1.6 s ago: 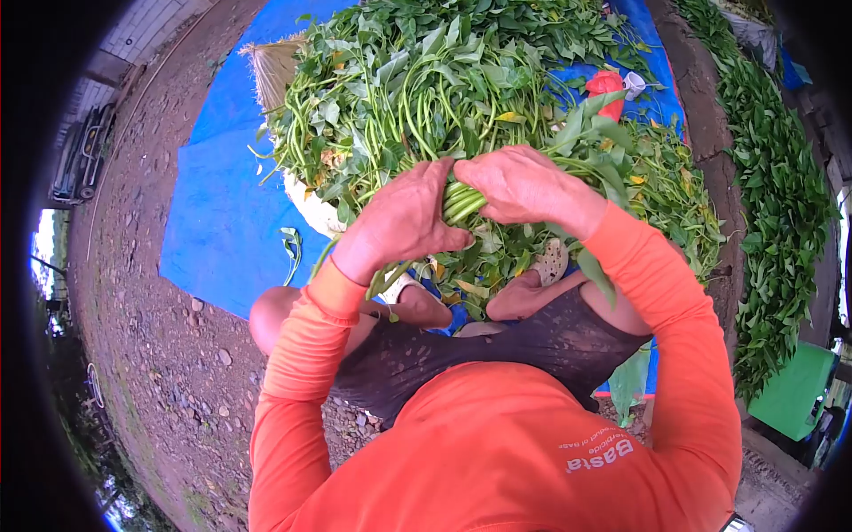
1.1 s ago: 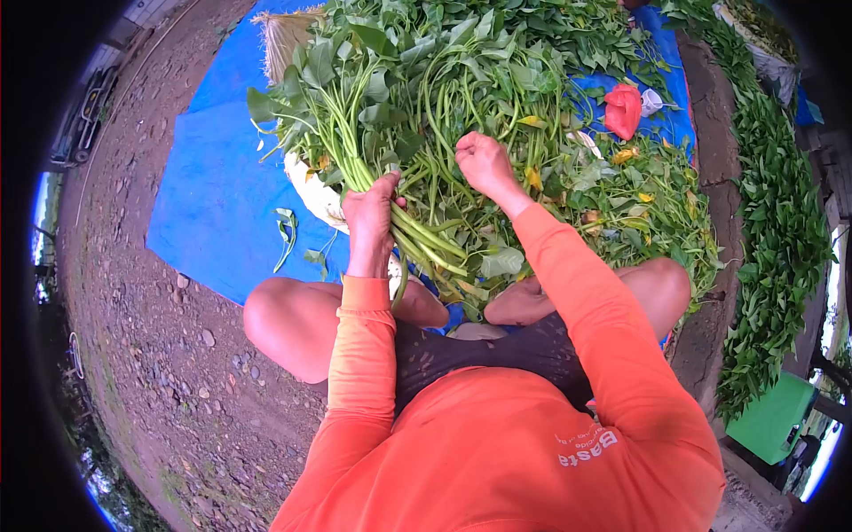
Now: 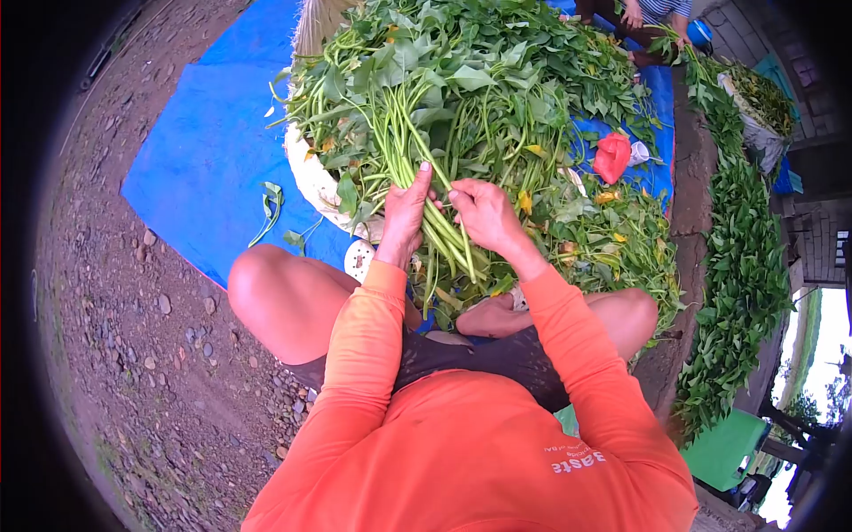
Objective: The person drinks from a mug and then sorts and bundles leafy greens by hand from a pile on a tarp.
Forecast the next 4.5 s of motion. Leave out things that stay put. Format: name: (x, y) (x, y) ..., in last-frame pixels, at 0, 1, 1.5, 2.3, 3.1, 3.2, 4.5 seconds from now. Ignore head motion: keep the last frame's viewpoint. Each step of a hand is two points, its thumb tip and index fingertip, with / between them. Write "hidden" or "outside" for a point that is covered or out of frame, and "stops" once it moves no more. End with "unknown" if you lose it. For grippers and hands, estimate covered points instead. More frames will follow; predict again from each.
bunch of leafy green stems: (402, 153) (336, 145) (372, 141) (371, 151) (370, 153) (368, 154) (380, 144)
single leafy green stem: hidden (453, 134) (516, 149) hidden hidden hidden hidden
left hand: (426, 165)/(427, 178) (369, 156)/(360, 154) (403, 164)/(395, 162) (399, 163)/(394, 166) (400, 162)/(392, 164) (400, 163)/(392, 165) (412, 163)/(400, 158)
right hand: (456, 191)/(454, 185) (439, 163)/(448, 159) (521, 173)/(521, 163) (496, 194)/(494, 190) (484, 172)/(487, 173) (480, 161)/(484, 163) (487, 199)/(494, 191)

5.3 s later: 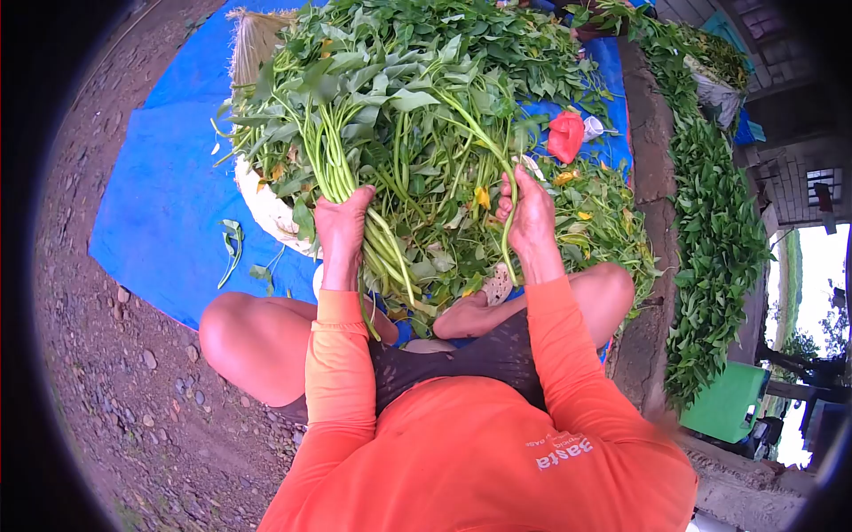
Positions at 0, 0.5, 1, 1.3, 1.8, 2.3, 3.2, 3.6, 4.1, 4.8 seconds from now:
bunch of leafy green stems: (334, 162) (357, 167) (363, 191) (357, 186) (427, 188) (322, 200) (298, 175) (316, 177) (339, 181) (271, 183)
single leafy green stem: (490, 146) (466, 113) hidden hidden hidden hidden hidden hidden hidden hidden
single leafy green stem: hidden hidden hidden hidden hidden hidden (448, 117) (493, 102) (376, 198) hidden
left hand: (370, 188)/(361, 189) (392, 198)/(385, 200) (395, 215)/(388, 219) (390, 213)/(388, 214) (448, 249)/(444, 237) (330, 229)/(343, 227) (340, 200)/(340, 210) (360, 202)/(357, 212) (360, 195)/(378, 202) (308, 185)/(312, 190)
right hand: (518, 168)/(505, 175) (479, 169)/(478, 158) (394, 238)/(392, 238) (419, 254)/(427, 264) (454, 87)/(468, 75) (403, 72)/(398, 73) (464, 144)/(465, 140) (510, 159)/(509, 148) (409, 245)/(405, 239) (452, 313)/(455, 307)

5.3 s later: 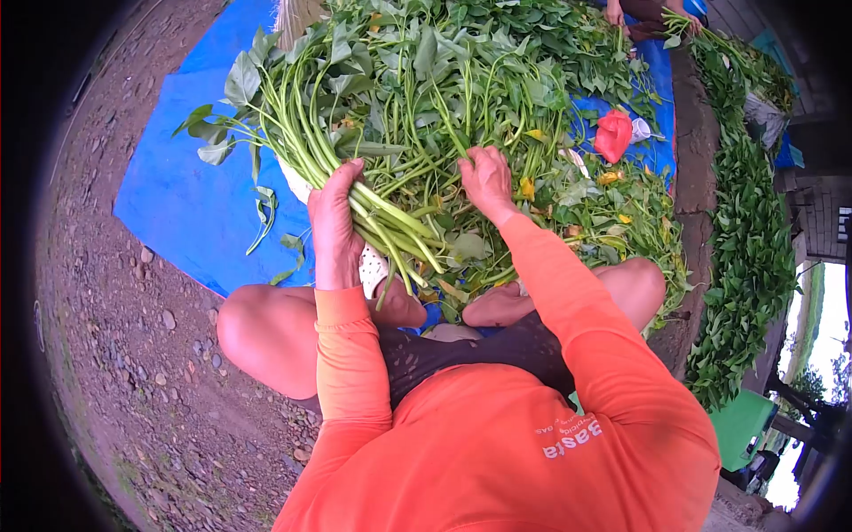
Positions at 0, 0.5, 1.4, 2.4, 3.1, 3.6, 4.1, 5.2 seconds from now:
bunch of leafy green stems: (314, 153) (368, 145) (397, 176) (385, 162) (392, 180) (391, 183) (300, 159) (356, 160)
single leafy green stem: (450, 126) (549, 97) hidden hidden hidden hidden hidden hidden
single leafy green stem: hidden hidden hidden (508, 126) (414, 166) hidden hidden hidden
left hand: (353, 162)/(356, 169) (403, 163)/(406, 176) (427, 196)/(431, 202) (420, 190)/(417, 195) (424, 197)/(427, 201) (425, 208)/(424, 212) (344, 171)/(344, 174) (393, 183)/(394, 187)
right hand: (464, 160)/(473, 153) (567, 141)/(563, 136) (430, 214)/(429, 217) (518, 153)/(513, 151) (445, 205)/(442, 200) (439, 227)/(435, 227) (471, 202)/(475, 191) (529, 167)/(504, 147)

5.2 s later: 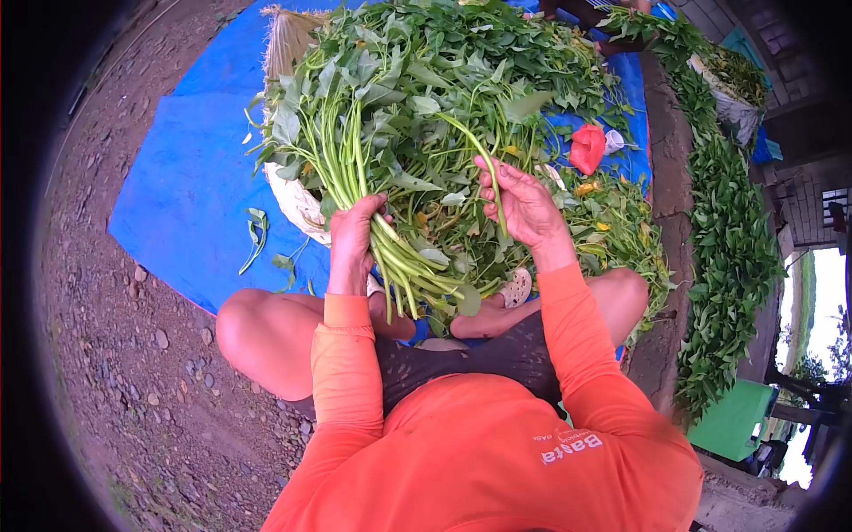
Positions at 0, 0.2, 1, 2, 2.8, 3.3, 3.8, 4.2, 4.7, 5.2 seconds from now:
bunch of leafy green stems: (346, 176) (349, 172) (378, 189) (384, 194) (365, 155) (379, 136) (316, 165) (324, 165) (368, 167) (389, 179)
single leafy green stem: (479, 146) (483, 135) (406, 179) hidden hidden hidden hidden hidden hidden hidden
single leafy green stem: hidden hidden hidden hidden hidden hidden hidden (490, 142) (517, 132) (497, 100)
left hand: (380, 196)/(381, 200) (383, 200)/(382, 205) (404, 203)/(415, 209) (406, 209)/(409, 212) (396, 179)/(393, 184) (408, 160)/(408, 169) (347, 173)/(349, 180) (358, 178)/(362, 187) (397, 189)/(398, 197) (419, 198)/(421, 206)
right hand: (501, 173)/(479, 158) (498, 175)/(490, 160) (416, 214)/(417, 205) (416, 223)/(413, 220) (501, 174)/(535, 169) (514, 151)/(538, 143) (491, 162)/(492, 163) (474, 168)/(480, 178) (525, 145)/(522, 144) (506, 144)/(509, 137)

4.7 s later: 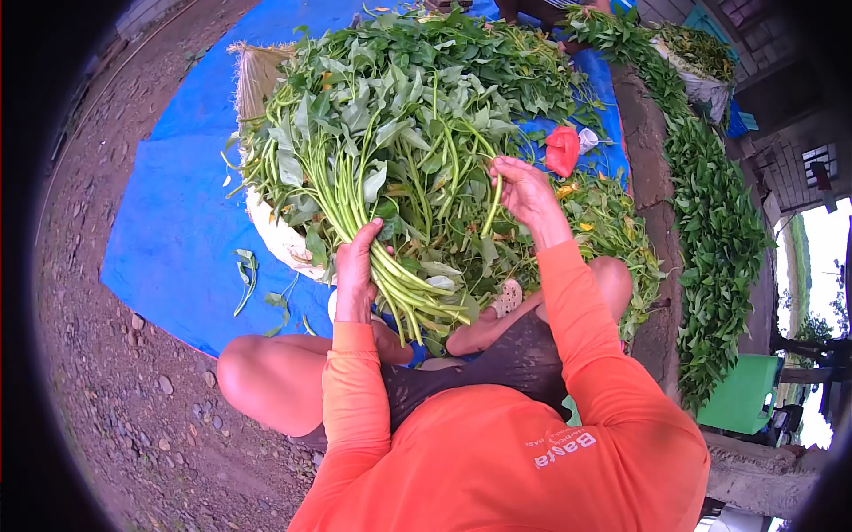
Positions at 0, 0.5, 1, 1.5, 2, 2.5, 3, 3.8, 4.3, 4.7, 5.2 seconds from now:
bunch of leafy green stems: (346, 202) (367, 211) (366, 226) (329, 220) (336, 204) (354, 205) (360, 210) (374, 227) (298, 222) (305, 215) (339, 209)
single leafy green stem: (487, 149) (462, 122) (389, 215) hidden hidden hidden hidden hidden hidden hidden hidden
single leafy green stem: hidden hidden hidden (452, 159) (488, 126) (576, 97) (491, 161) (390, 213) hidden hidden hidden
single leafy green stem: hidden hidden hidden hidden hidden hidden hidden hidden (417, 186) (418, 165) (469, 136)
left hand: (376, 221)/(378, 228) (399, 227)/(401, 234) (392, 235)/(401, 237) (364, 230)/(364, 233) (369, 220)/(371, 225) (389, 223)/(389, 227) (394, 230)/(393, 233) (396, 237)/(398, 237) (336, 231)/(330, 229) (343, 226)/(337, 225) (378, 225)/(374, 227)
right hand: (497, 161)/(494, 160) (476, 165)/(479, 157) (403, 242)/(408, 249) (449, 188)/(450, 185) (492, 135)/(492, 136) (590, 153)/(585, 145) (519, 202)/(511, 187) (413, 256)/(415, 249) (431, 220)/(431, 218) (432, 204)/(436, 203) (495, 191)/(492, 179)

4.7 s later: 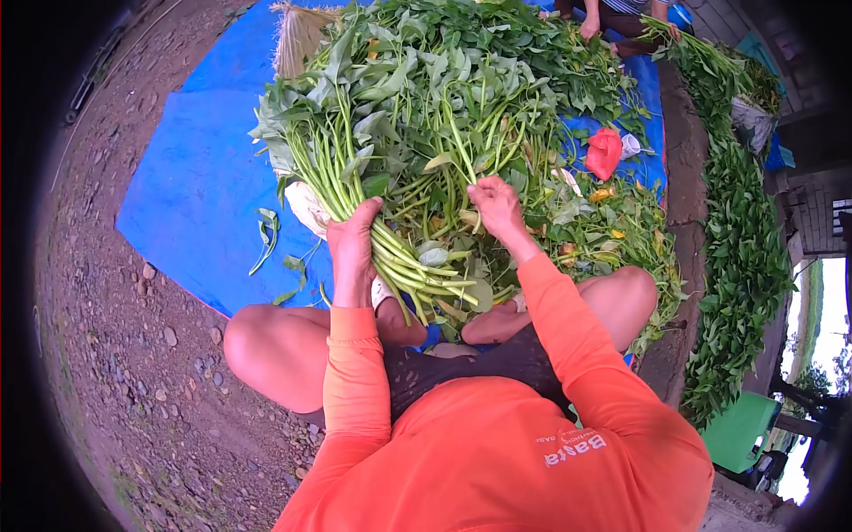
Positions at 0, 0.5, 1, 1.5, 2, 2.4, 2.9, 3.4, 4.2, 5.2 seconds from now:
bunch of leafy green stems: (338, 184) (375, 181) (393, 202) (399, 207) (407, 207) (309, 195) (335, 185) (349, 184) (374, 193) (395, 211)
single leafy green stem: (461, 146) (523, 125) (420, 189) hidden hidden hidden hidden hidden hidden hidden
single leafy green stem: hidden hidden hidden hidden hidden hidden (476, 148) (530, 148) (475, 140) (429, 224)
left hand: (377, 199)/(371, 197) (414, 204)/(409, 205) (421, 212)/(426, 215) (435, 233)/(428, 226) (435, 246)/(426, 230) (352, 209)/(343, 200) (378, 206)/(369, 199) (389, 212)/(387, 210) (414, 215)/(408, 212) (421, 222)/(428, 223)
right hand: (470, 188)/(474, 188) (542, 186)/(540, 173) (451, 243)/(451, 236) (444, 212)/(451, 202) (416, 130)/(407, 134) (469, 152)/(473, 152) (490, 177)/(487, 180) (562, 187)/(547, 182) (523, 216)/(515, 204) (469, 260)/(469, 261)

